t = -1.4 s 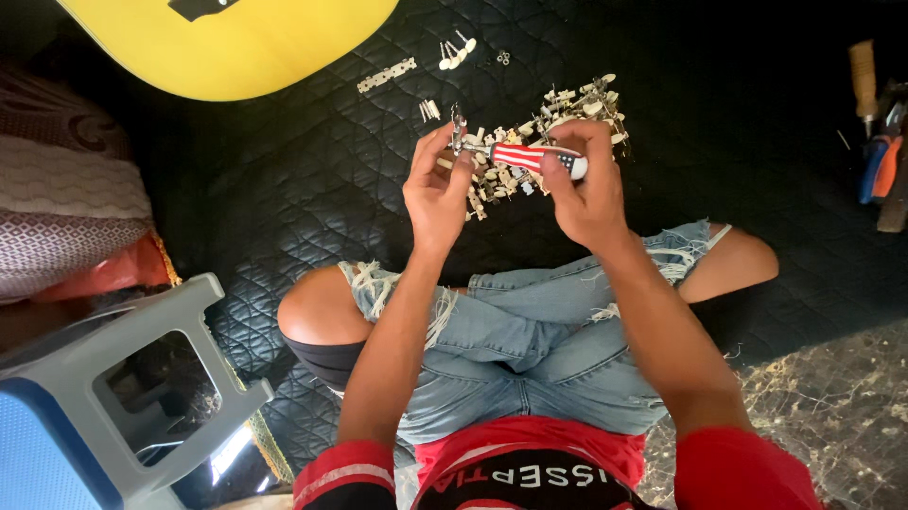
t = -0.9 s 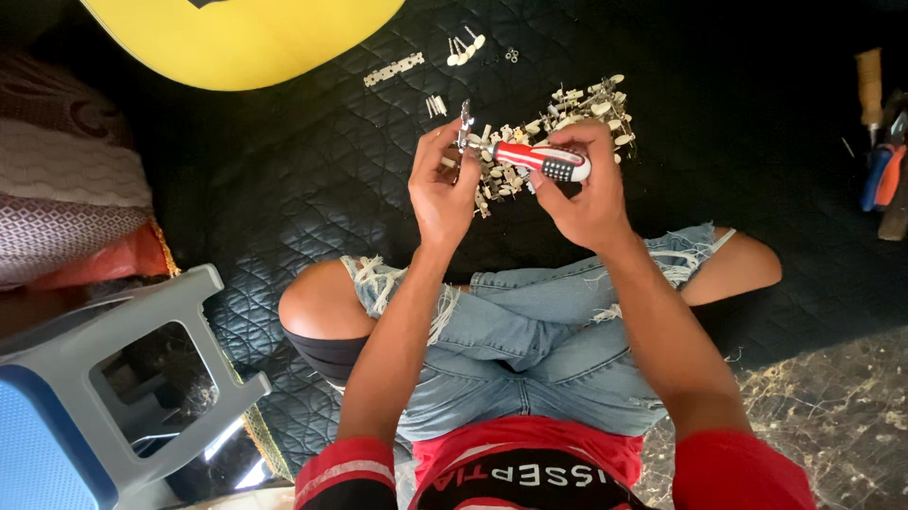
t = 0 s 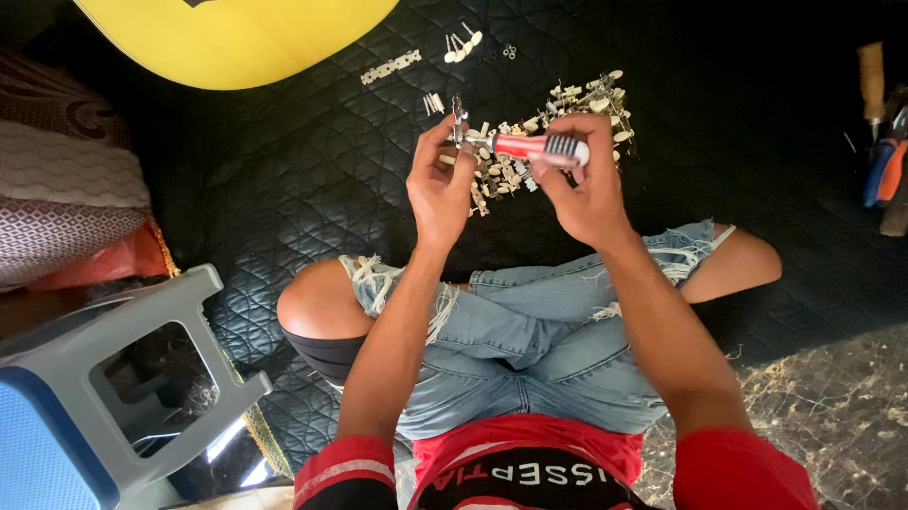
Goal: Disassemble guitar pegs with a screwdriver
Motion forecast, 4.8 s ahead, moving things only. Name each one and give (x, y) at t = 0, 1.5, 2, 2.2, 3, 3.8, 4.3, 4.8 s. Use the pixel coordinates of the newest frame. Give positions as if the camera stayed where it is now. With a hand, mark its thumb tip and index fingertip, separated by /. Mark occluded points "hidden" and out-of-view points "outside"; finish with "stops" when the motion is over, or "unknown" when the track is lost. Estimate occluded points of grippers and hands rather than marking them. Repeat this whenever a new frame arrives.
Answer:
stars-and-stripes screwdriver: (529, 147) (566, 172) (567, 175) (568, 174) (568, 170) (565, 175) (567, 169) (567, 166)
metal tuning peg plate: (458, 130) (512, 158) (519, 161) stops
left hand: (463, 149)/(454, 118) (503, 170)/(506, 142) (512, 172)/(517, 140) stops
right hand: (546, 159)/(555, 128) (525, 168)/(551, 161) (528, 160)/(547, 158) stops

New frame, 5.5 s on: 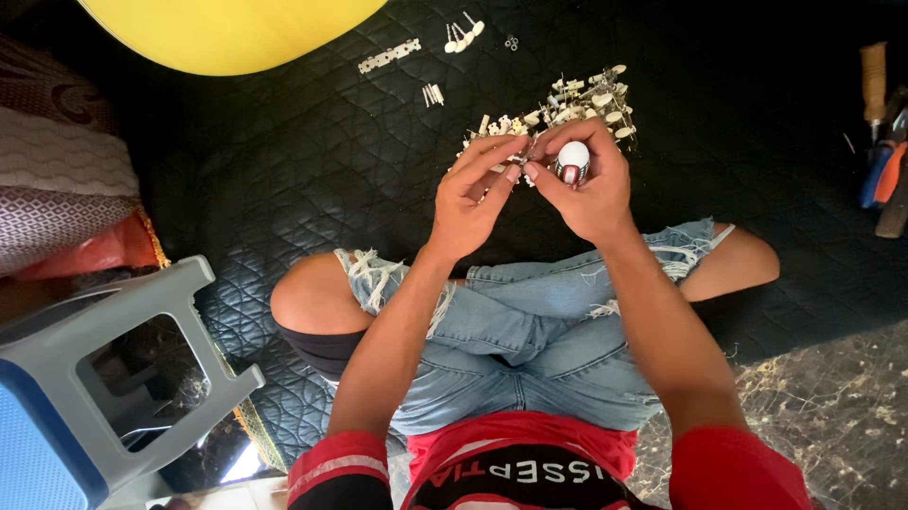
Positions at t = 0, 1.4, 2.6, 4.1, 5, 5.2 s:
stars-and-stripes screwdriver: (573, 162) (496, 27) (577, 147) (570, 136) (578, 129) (579, 125)
metal tuning peg plate: (522, 159) (335, 100) (517, 146) (522, 148) (517, 150) (523, 156)
left hand: (514, 169)/(519, 140) (332, 120)/(322, 90) (503, 148)/(512, 124) (503, 149)/(510, 137) stops
right hand: (531, 163)/(553, 150) (486, 43)/(496, 31) (533, 150)/(543, 136) (533, 149)/(541, 133) (539, 144)/(548, 128) (542, 144)/(550, 127)

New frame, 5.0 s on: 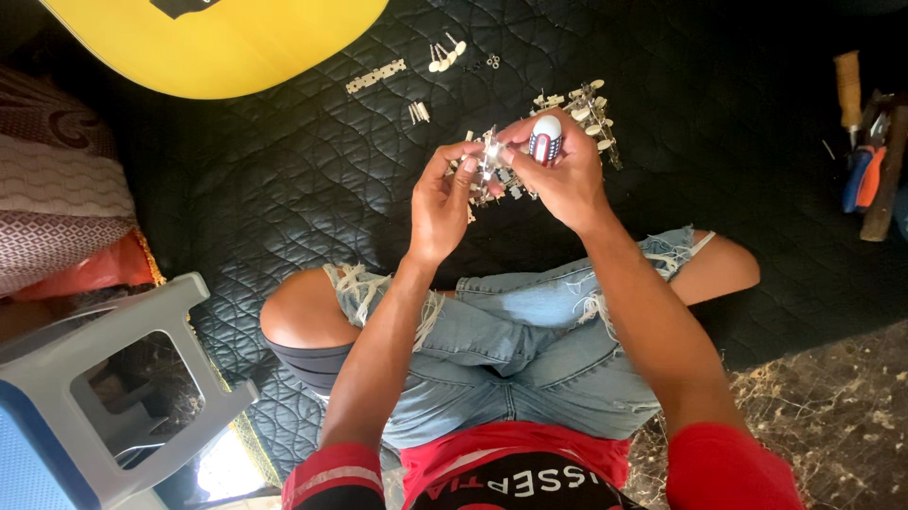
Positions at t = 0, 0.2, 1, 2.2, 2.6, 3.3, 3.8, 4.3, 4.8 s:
stars-and-stripes screwdriver: (545, 142) (546, 138) (536, 146) (539, 132) (477, 113) (435, 103) (503, 36) (525, 39) (553, 150)
metal tuning peg plate: (488, 163) (494, 169) (490, 174) (387, 137) (304, 139) (277, 137) (277, 135) (303, 125) (418, 137)
white string post: hidden hidden hidden (505, 148) (448, 130) (425, 116) stops
tuning key with cream knob: hidden hidden hidden (401, 120) (320, 125) (290, 125) (289, 124) (316, 117) (437, 139)
left hand: (468, 161)/(479, 147) (471, 164)/(484, 145) (469, 164)/(483, 152) (371, 134)/(383, 113) (290, 151)/(292, 121) (260, 148)/(272, 122) (259, 145)/(270, 118) (278, 137)/(292, 106) (404, 140)/(417, 115)
right hand: (509, 157)/(517, 142) (512, 157)/(518, 140) (500, 171)/(506, 148) (500, 153)/(515, 138) (451, 134)/(459, 119) (429, 122)/(439, 107) (482, 58)/(488, 42) (501, 56)/(505, 44) (508, 162)/(515, 141)

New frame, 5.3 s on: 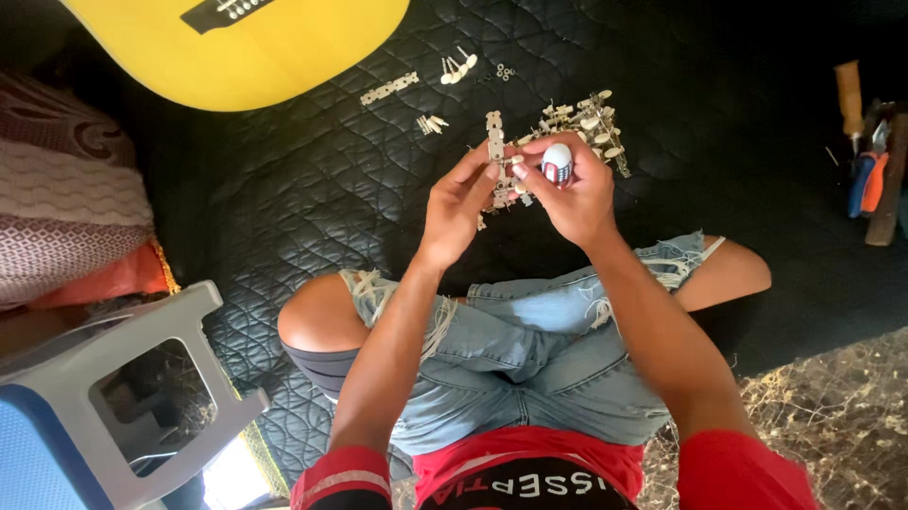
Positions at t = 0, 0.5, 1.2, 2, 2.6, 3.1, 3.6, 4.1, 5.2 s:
stars-and-stripes screwdriver: (558, 164) (546, 176) (553, 177) (561, 176) (563, 180) (565, 179) (550, 173) (567, 146) (487, 46)
metal tuning peg plate: (497, 153) (496, 152) (503, 154) (510, 164) (517, 171) (522, 171) (506, 161) (381, 122) (315, 117)
tuning key with cream knob: (514, 160) (508, 167) (515, 170) (520, 172) (521, 180) (525, 179) (514, 173) (529, 141) (478, 60)
left hand: (490, 170)/(493, 141) (492, 170)/(484, 135) (492, 175)/(487, 141) (502, 185)/(499, 152) (510, 188)/(509, 154) (514, 192)/(517, 162) (499, 182)/(492, 147) (390, 141)/(372, 114) (315, 135)/(302, 112)
right hand: (523, 170)/(533, 151) (512, 169)/(517, 156) (515, 171)/(518, 162) (528, 176)/(531, 164) (531, 183)/(531, 176) (532, 177)/(536, 174) (519, 184)/(526, 167) (531, 156)/(536, 141) (478, 55)/(487, 58)

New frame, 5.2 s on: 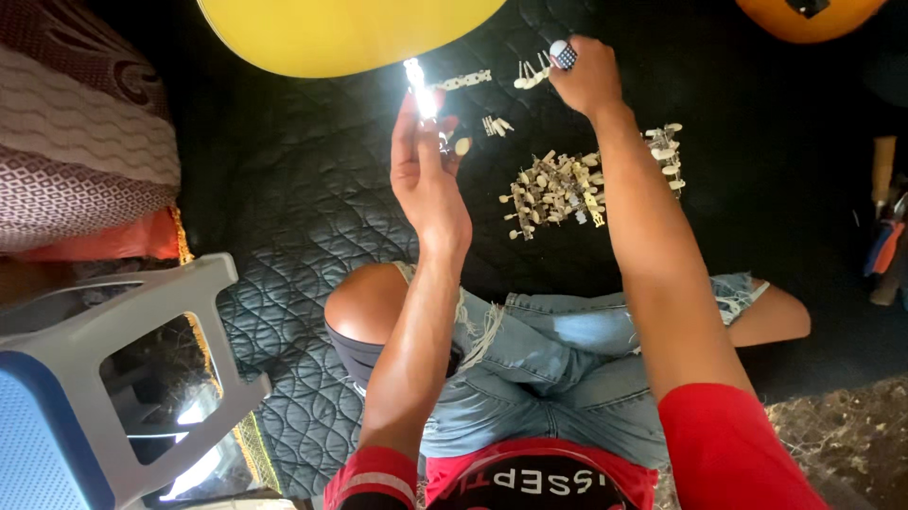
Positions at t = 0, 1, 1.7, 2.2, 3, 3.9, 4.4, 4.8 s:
stars-and-stripes screwdriver: (563, 55) (636, 190) (651, 181) (655, 180) (688, 178) (690, 181) (663, 183) (654, 190)
metal tuning peg plate: (427, 103) (588, 159) (594, 160) (586, 166) (584, 155) (590, 157) (565, 144) (569, 153)
left hand: (427, 123)/(409, 95) (580, 172)/(582, 143) (578, 183)/(591, 162) (599, 193)/(605, 169) (590, 188)/(592, 161) (593, 193)/(595, 161) (561, 178)/(558, 150) (557, 178)/(555, 153)
right hand: (552, 62)/(561, 67) (597, 195)/(601, 172) (609, 198)/(618, 166) (619, 192)/(627, 168) (723, 174)/(724, 155) (723, 180)/(727, 160) (683, 193)/(693, 170) (675, 194)/(667, 178)

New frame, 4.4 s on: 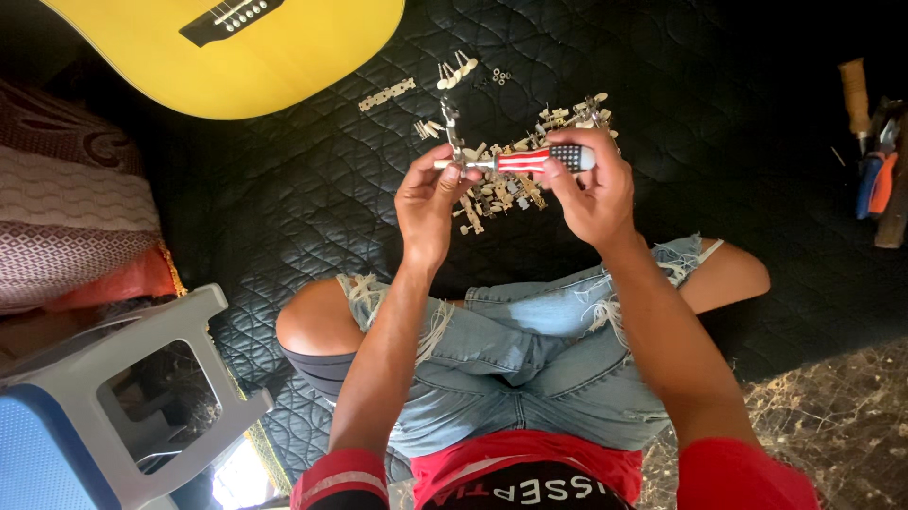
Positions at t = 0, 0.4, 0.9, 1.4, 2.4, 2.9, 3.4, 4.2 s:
stars-and-stripes screwdriver: (533, 160) (533, 168) (521, 182) (520, 175) (500, 197) (511, 175) (525, 176) (521, 177)
metal tuning peg plate: (454, 139) (461, 146) (453, 158) (451, 150) (439, 152) (446, 135) (460, 142) (456, 141)
left hand: (456, 171)/(450, 145) (454, 172)/(449, 149) (442, 173)/(442, 152) (441, 168)/(441, 144) (433, 170)/(433, 148) (441, 168)/(435, 134) (457, 177)/(447, 138) (464, 174)/(446, 133)
right hand: (555, 166)/(558, 142) (552, 168)/(545, 154) (532, 181)/(539, 168) (531, 181)/(536, 166) (507, 205)/(518, 192) (527, 181)/(530, 148) (527, 183)/(551, 141) (539, 182)/(543, 154)

